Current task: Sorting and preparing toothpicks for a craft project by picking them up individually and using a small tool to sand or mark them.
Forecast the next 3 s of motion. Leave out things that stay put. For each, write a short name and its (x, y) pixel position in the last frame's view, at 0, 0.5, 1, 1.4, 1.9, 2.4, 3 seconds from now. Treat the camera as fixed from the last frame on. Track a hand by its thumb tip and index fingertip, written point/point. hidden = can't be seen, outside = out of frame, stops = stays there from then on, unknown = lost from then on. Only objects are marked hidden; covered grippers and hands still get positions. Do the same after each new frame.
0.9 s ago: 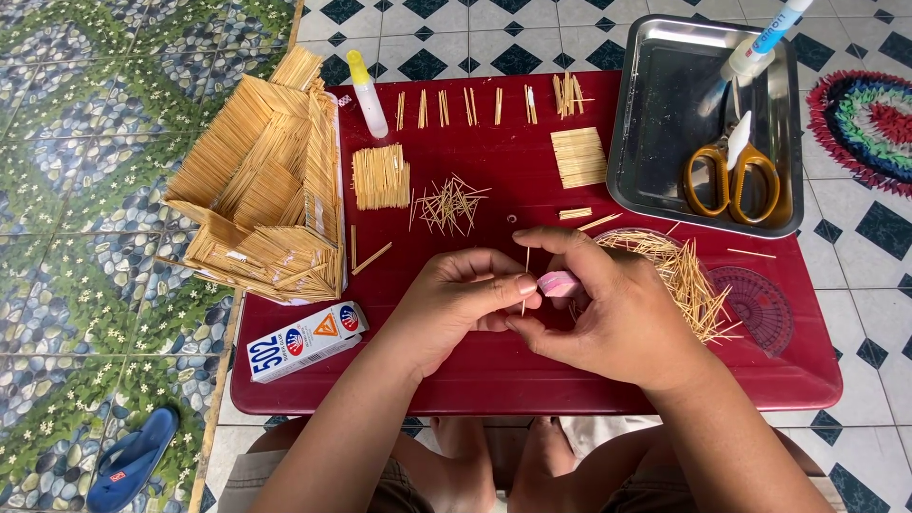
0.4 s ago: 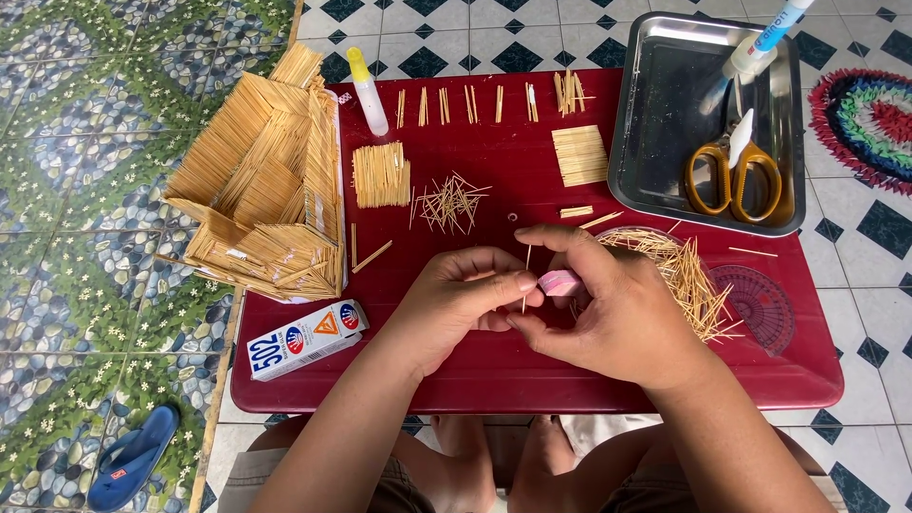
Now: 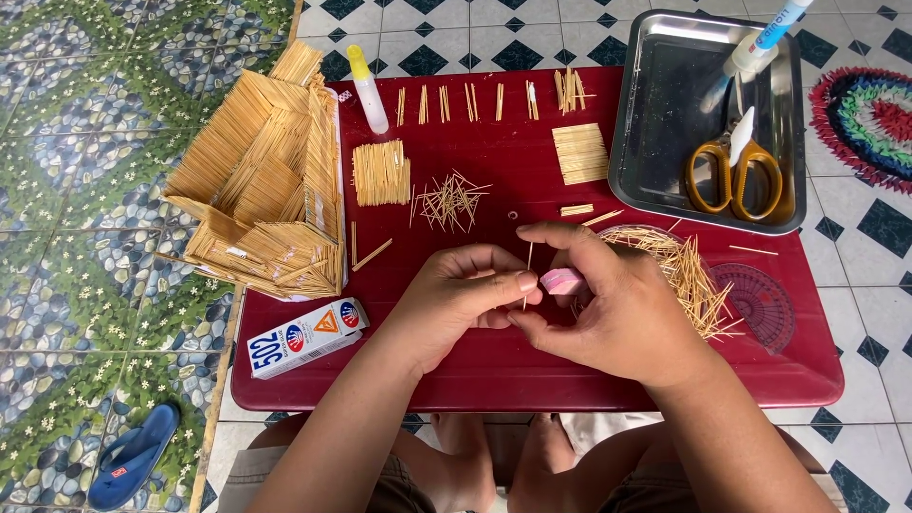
single wooden toothpick: (527, 275) (529, 274) (529, 273) (529, 272) (531, 268) (530, 268) (482, 228)
small pink tool: (561, 282) (562, 283) (563, 283) (563, 282) (563, 280) (563, 279) (583, 256)
left hand: (533, 279)/(531, 283) (528, 277)/(533, 279) (536, 281)/(537, 284) (535, 278)/(544, 280) (535, 281)/(533, 288) (534, 280)/(534, 287) (485, 241)/(488, 232)
right hand: (520, 320)/(525, 237) (519, 320)/(525, 236) (517, 317)/(526, 236) (519, 315)/(526, 234) (525, 313)/(533, 227) (524, 314)/(532, 228) (542, 275)/(560, 199)

